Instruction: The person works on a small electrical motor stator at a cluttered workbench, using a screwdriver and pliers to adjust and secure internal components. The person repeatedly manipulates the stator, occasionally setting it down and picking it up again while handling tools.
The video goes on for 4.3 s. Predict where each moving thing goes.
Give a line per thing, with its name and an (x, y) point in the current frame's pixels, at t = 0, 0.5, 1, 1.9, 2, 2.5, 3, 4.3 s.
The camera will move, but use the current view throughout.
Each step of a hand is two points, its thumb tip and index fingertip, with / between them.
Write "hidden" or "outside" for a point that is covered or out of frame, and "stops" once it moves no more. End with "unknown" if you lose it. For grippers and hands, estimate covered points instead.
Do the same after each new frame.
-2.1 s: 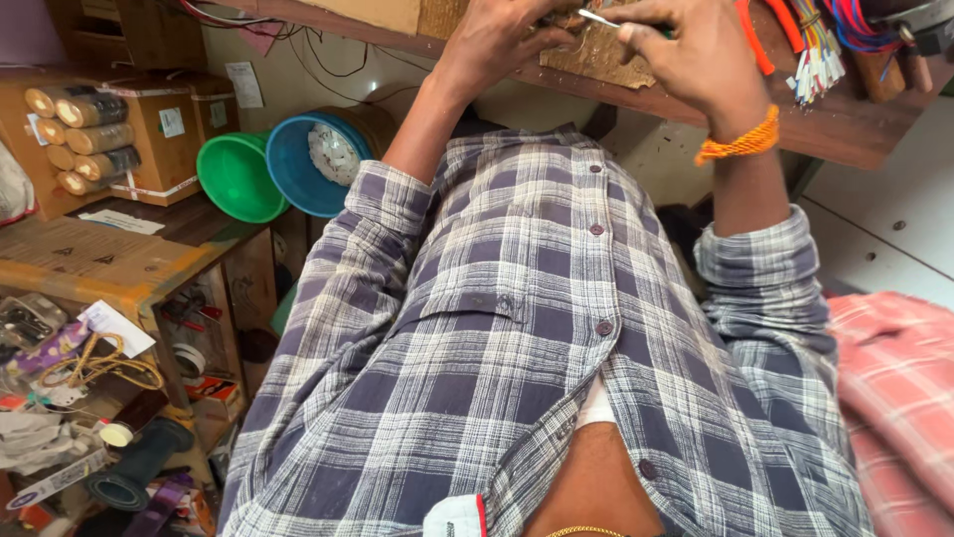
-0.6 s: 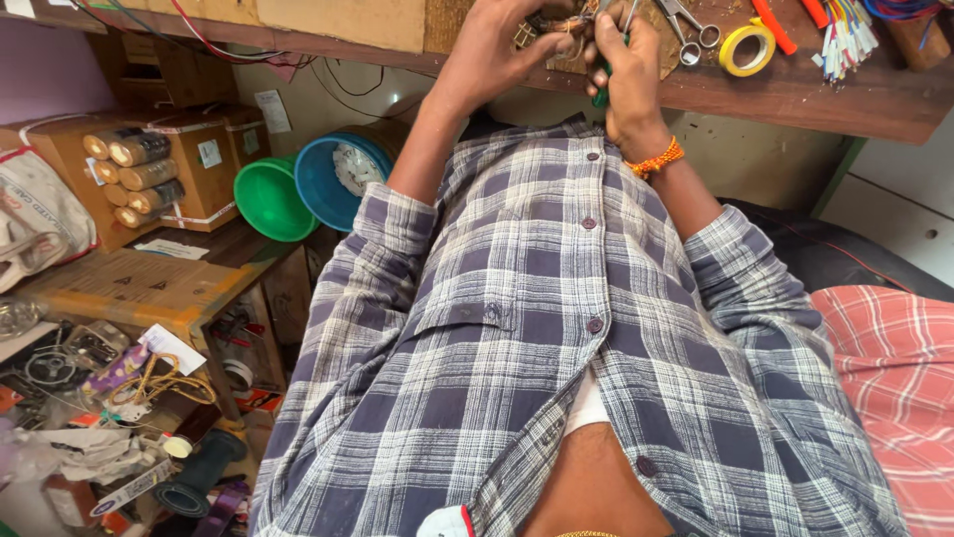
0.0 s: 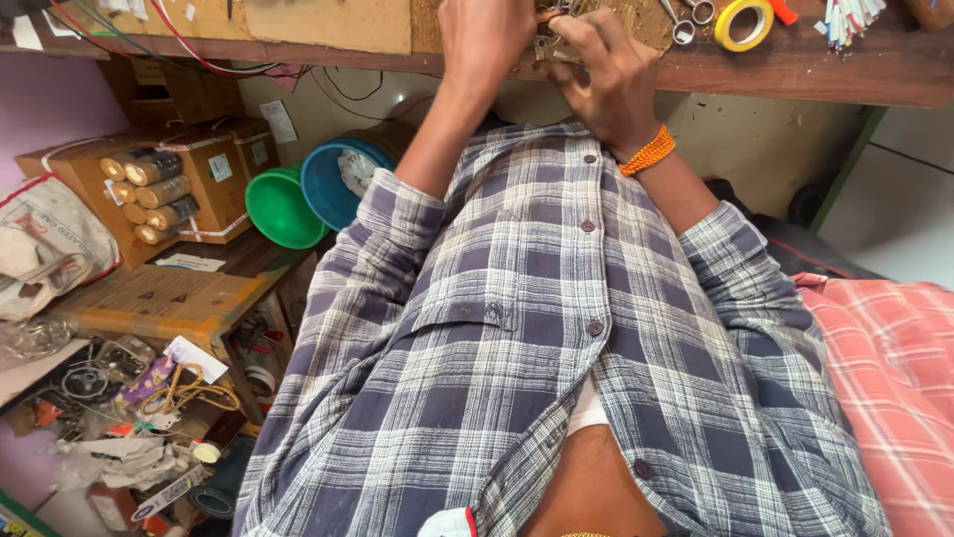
small motor stator with copper windings: (548, 15) (551, 8) outside outside outside outside outside outside
green-handled screwdriver: (613, 65) (619, 73) (649, 89) (699, 115) (759, 105) (584, 16) (598, 28) (702, 120)
length of binding thread: hidden hidden (598, 27) (637, 32) (645, 34) hidden hidden hidden
right hand: (541, 63)/(558, 29) (590, 53)/(589, 50) (699, 62)/(676, 85) (723, 62)/(707, 89) (772, 69)/(754, 88) (552, 16)/outside (569, 24)/outside (677, 111)/(677, 114)

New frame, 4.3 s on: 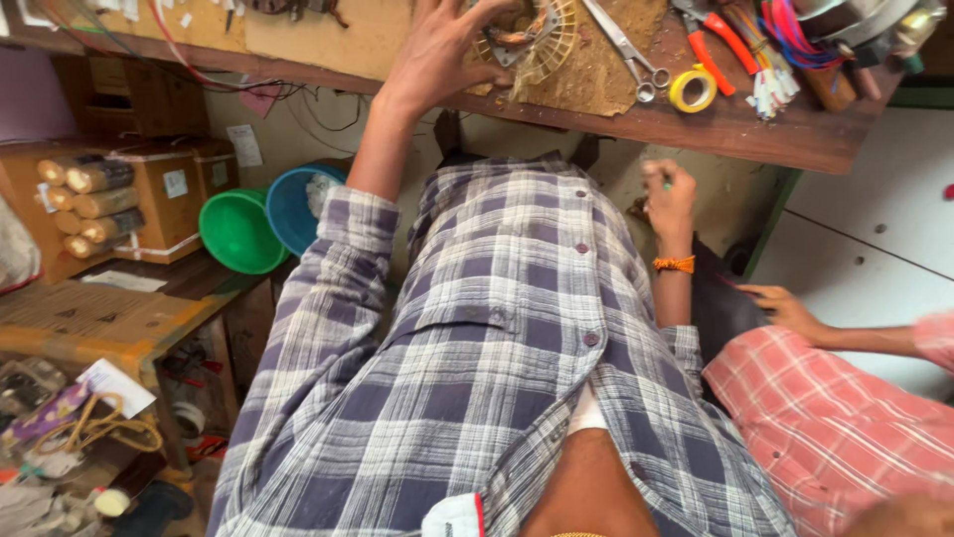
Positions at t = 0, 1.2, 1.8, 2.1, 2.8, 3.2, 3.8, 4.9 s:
green-handled screwdriver: (662, 179) hidden outside stops
steel scissors: (626, 51) hidden (633, 84) (591, 126) (561, 83) (621, 76) (603, 19) (603, 19)
length of binding thread: hidden hidden hidden (504, 87) (506, 84) (455, 122) hidden hidden
left hand: (499, 75)/(505, 5) (494, 82)/(486, 35) (517, 79)/(500, 77) (496, 103)/(500, 76) (492, 102)/(502, 91) (437, 136)/(448, 118) (473, 53)/(463, 21) (510, 72)/(503, 36)

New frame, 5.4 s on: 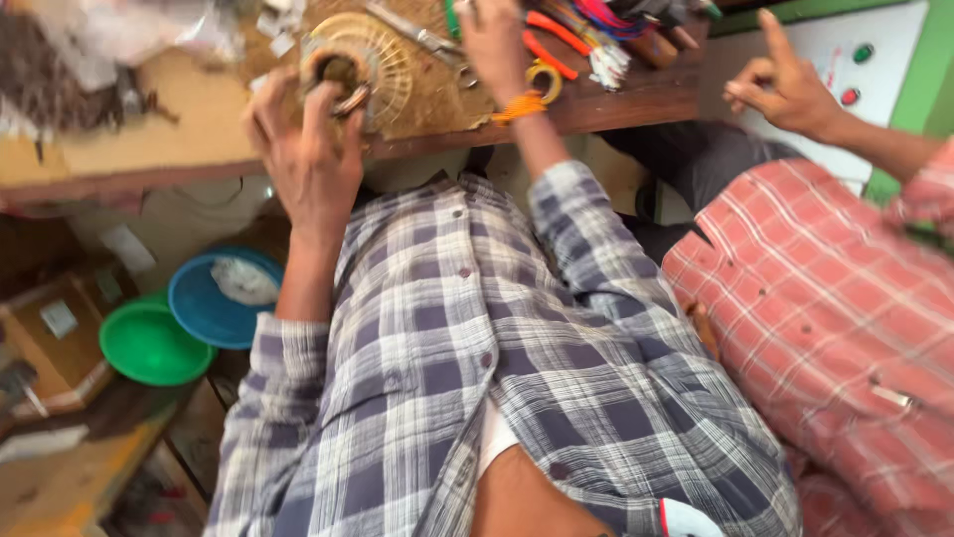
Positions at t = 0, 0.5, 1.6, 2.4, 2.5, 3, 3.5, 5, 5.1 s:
green-handled screwdriver: (452, 18) outside (424, 125) (437, 114) (436, 131) (430, 122) (414, 108) (401, 121) (400, 121)
left hand: (356, 123)/(334, 98) (376, 142)/(371, 137) (363, 119)/(348, 88) (377, 117)/(357, 79) (377, 115)/(356, 81) (382, 110)/(362, 80) (364, 93)/(350, 79) (355, 100)/(344, 83) (358, 106)/(350, 89)

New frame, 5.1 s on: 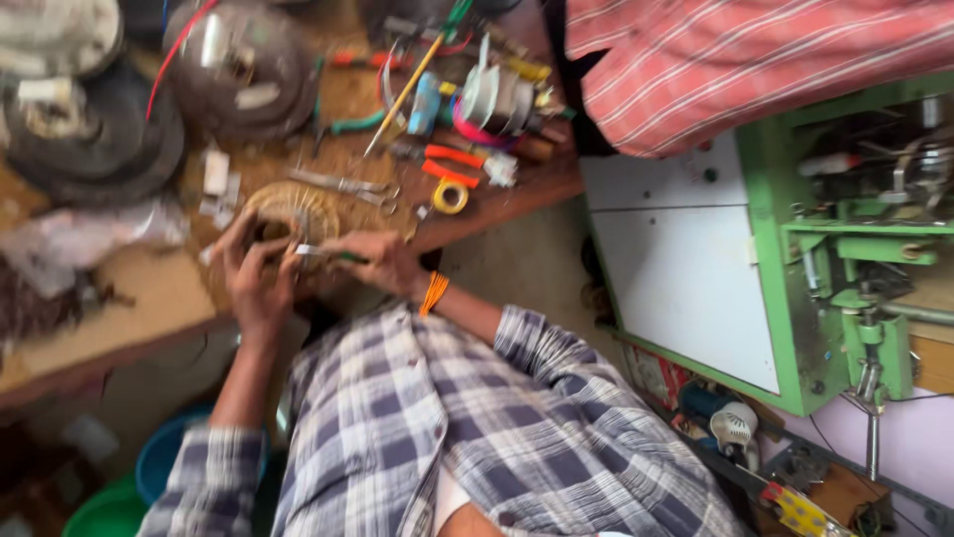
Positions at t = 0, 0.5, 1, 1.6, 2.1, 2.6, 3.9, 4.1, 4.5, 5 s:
green-handled screwdriver: (337, 254) (539, 166) (568, 145) (423, 256) (383, 261) (395, 254) (518, 149) (510, 133) (519, 152) (515, 159)
left hand: (294, 253)/(284, 242) (312, 249)/(287, 249) (306, 251)/(288, 249) (308, 260)/(301, 228) (303, 256)/(309, 221) (293, 257)/(266, 214) (276, 268)/(261, 252) (286, 257)/(263, 248) (288, 256)/(266, 237) (280, 265)/(257, 250)
right hand: (339, 267)/(329, 247) (531, 175)/(556, 144) (582, 144)/(570, 135) (422, 241)/(407, 250) (387, 257)/(372, 262) (398, 246)/(383, 252) (503, 121)/(522, 88) (497, 120)/(516, 81) (497, 138)/(497, 119) (496, 154)/(485, 145)

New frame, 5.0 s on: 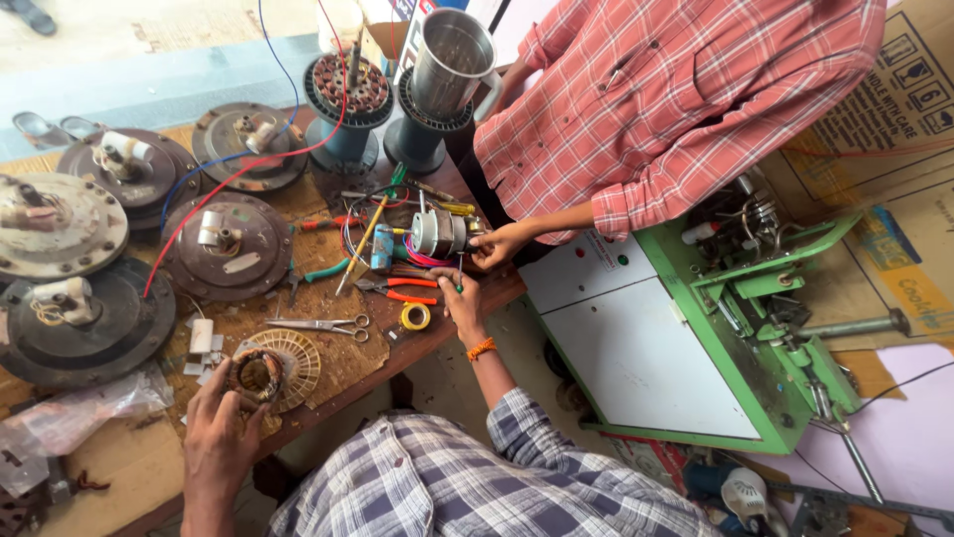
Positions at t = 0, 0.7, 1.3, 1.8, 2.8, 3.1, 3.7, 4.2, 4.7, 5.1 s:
green-handled screwdriver: (459, 279) (454, 278) (450, 283) (447, 284) (428, 313) (422, 321) (445, 307) (455, 281) (457, 262) (607, 253)
left hand: (266, 408)/(245, 397) (266, 408)/(256, 380) (273, 403)/(259, 389) (271, 399)/(255, 390) (262, 408)/(259, 393) (275, 403)/(264, 392) (274, 402)/(266, 392) (280, 397)/(261, 396) (280, 402)/(263, 390) (279, 403)/(257, 384)
right hand: (442, 278)/(432, 273) (437, 276)/(426, 273) (435, 282)/(424, 279) (432, 284)/(423, 284) (416, 323)/(409, 310) (422, 324)/(414, 316) (448, 295)/(441, 299) (457, 286)/(453, 273) (487, 261)/(495, 249) (597, 270)/(595, 270)

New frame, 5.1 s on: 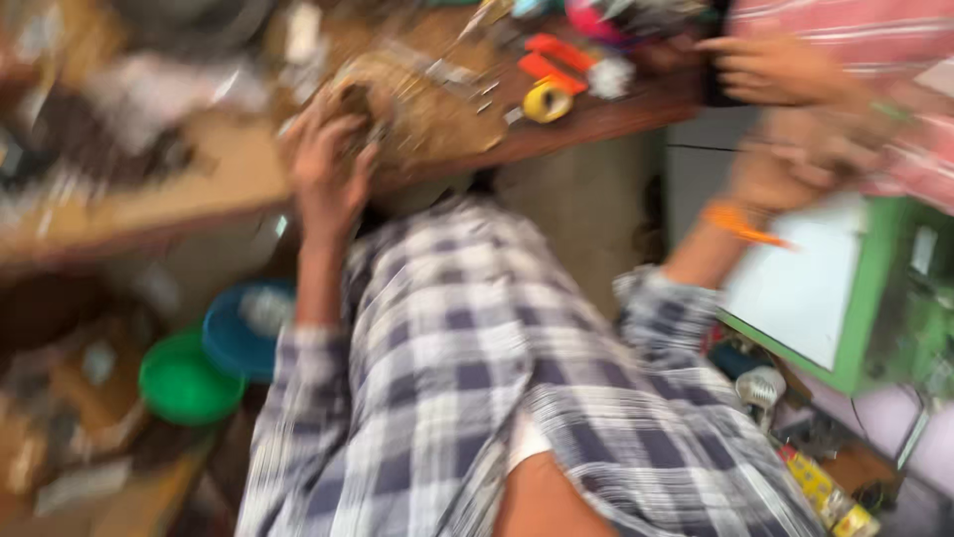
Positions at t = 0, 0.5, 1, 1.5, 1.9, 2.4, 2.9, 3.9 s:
small motor stator with copper windings: (352, 113) (367, 106) (362, 101) (362, 105) (360, 106) (359, 98) stops
green-handled screwdriver: (891, 112) (456, 125) (404, 124) (638, 29) (645, 16) (606, 29) (563, 193) (561, 133)
left hand: (374, 149)/(354, 119) (380, 151)/(353, 103) (369, 146)/(353, 110) (379, 140)/(353, 119) (379, 140)/(354, 120) (370, 133)/(358, 114) (371, 139)/(357, 112) (364, 130)/(343, 106)
right hand: (849, 133)/(845, 132) (432, 132)/(418, 119) (394, 115)/(372, 105) (638, 38)/(637, 20) (641, 4)/(650, 9) (593, 13)/outside (595, 183)/(567, 256) (604, 64)/(576, 129)

